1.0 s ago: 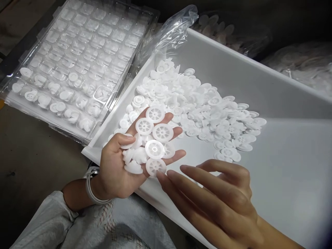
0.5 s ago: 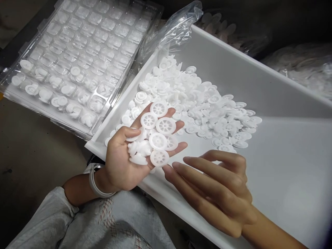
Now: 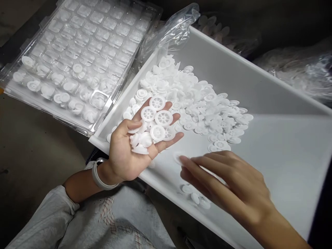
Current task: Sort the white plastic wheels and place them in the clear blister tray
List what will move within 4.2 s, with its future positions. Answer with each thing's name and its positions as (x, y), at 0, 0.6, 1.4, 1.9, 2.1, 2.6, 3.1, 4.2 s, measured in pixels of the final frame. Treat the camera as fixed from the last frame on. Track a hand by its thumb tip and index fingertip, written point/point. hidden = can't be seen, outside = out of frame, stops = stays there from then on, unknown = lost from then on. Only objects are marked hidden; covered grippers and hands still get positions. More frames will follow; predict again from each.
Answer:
white spoked plastic wheel: (179, 158) (203, 178) hidden hidden hidden hidden hidden hidden
right hand: (185, 165)/(179, 163) (202, 183)/(198, 182) (165, 153)/(154, 149) (176, 160)/(161, 153) (180, 163)/(162, 158) (180, 159)/(168, 156) (176, 154)/(170, 151) (156, 143)/(162, 130)

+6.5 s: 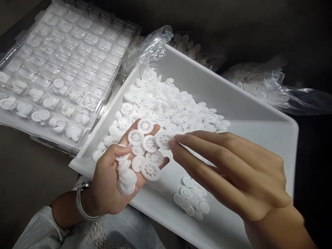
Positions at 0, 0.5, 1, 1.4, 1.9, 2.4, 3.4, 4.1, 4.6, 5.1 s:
handful of white plastic wheels: (141, 154) (142, 154) (141, 153) (129, 164) (137, 151) (139, 152) (139, 152) (140, 153) (126, 166) (138, 149)
white spoked plastic wheel: hidden hidden hidden hidden (122, 153) (124, 152) (165, 148) (176, 190) hidden hidden
white spoked plastic wheel: hidden hidden hidden hidden hidden hidden (123, 167) (121, 165) (119, 165) (180, 183)
white spoked plastic wheel: (165, 140) (165, 136) (161, 134) (161, 134) (161, 135) (160, 137) (156, 134) (156, 133) (154, 132) (152, 131)
left hand: (133, 142)/(141, 120) (136, 142)/(145, 122) (134, 143)/(143, 119) (126, 136)/(141, 120) (122, 137)/(142, 119) (122, 135)/(142, 116) (120, 135)/(139, 115) (122, 134)/(140, 114) (118, 137)/(124, 150) (119, 132)/(136, 114)
right hand: (171, 154)/(165, 152) (182, 143)/(172, 145) (174, 171)/(165, 163) (133, 155)/(125, 155) (138, 167)/(124, 161) (147, 183)/(136, 179) (144, 169)/(140, 160) (180, 186)/(175, 186) unknown

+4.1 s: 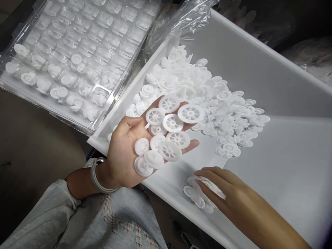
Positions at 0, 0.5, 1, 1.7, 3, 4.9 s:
handful of white plastic wheels: (166, 136) (149, 147) (162, 133) (161, 132) (164, 133) (165, 127)
white spoked plastic wheel: (142, 147) (140, 147) (203, 174) hidden hidden hidden
white spoked plastic wheel: (191, 113) (187, 113) (184, 112) (184, 114) (194, 120) (191, 116)
left hand: (147, 114)/(171, 92) (140, 118)/(151, 128) (142, 112)/(163, 93) (143, 113)/(176, 92) (144, 116)/(171, 97) (147, 117)/(170, 92)

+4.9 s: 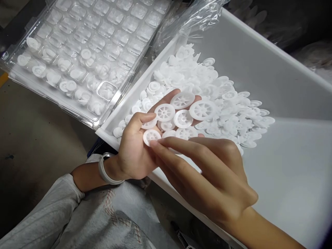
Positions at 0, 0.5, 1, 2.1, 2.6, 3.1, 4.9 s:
handful of white plastic wheels: (175, 121) (174, 123) (176, 122) (181, 124) (179, 124) (177, 125) (164, 135)
white spoked plastic wheel: (202, 110) (203, 110) (204, 107) (212, 108) (211, 110) (216, 105) hidden
left hand: (158, 110)/(181, 87) (163, 113)/(183, 85) (169, 116)/(183, 83) (184, 132)/(188, 81) (179, 132)/(175, 94) (182, 126)/(188, 85) (158, 112)/(183, 108)
right hand: (159, 156)/(151, 146) (166, 161)/(156, 154) (173, 156)/(168, 152) (177, 149)/(188, 137) (175, 149)/(192, 134) (199, 126)/(216, 98) (169, 138)/(164, 130)

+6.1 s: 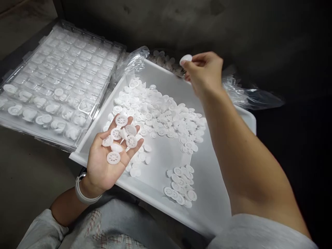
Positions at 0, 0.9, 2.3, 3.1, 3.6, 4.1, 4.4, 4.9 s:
handful of white plastic wheels: (120, 138) (125, 139) (122, 138) (123, 139) (126, 139) stops
left hand: (114, 129)/(119, 115) (116, 127)/(127, 116) (112, 128)/(120, 115) (113, 128)/(123, 113) (117, 131)/(124, 114) (115, 129)/(126, 112) stops
right hand: (181, 60)/(182, 66) (138, 133)/(140, 126) (130, 146)/(137, 155) (139, 148)/(147, 150) (140, 149)/(145, 139) (138, 150)/(138, 140) (143, 158)/(133, 142) (138, 164)/(123, 148)

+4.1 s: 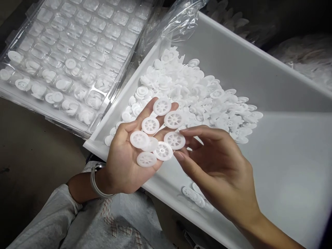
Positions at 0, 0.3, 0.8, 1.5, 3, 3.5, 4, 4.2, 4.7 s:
handful of white plastic wheels: (158, 133) (158, 132) (157, 131) (154, 134) (159, 133) (162, 133) (158, 133) (157, 133) (164, 136)
left hand: (143, 117)/(160, 94) (144, 115)/(163, 94) (143, 116)/(162, 94) (140, 115)/(160, 94) (143, 116)/(162, 94) (145, 119)/(165, 93) (151, 127)/(163, 93) (155, 141)/(165, 95) (154, 141)/(158, 98)
right hand: (173, 149)/(180, 137) (179, 160)/(179, 142) (167, 165)/(157, 147) (166, 174)/(155, 162) unknown

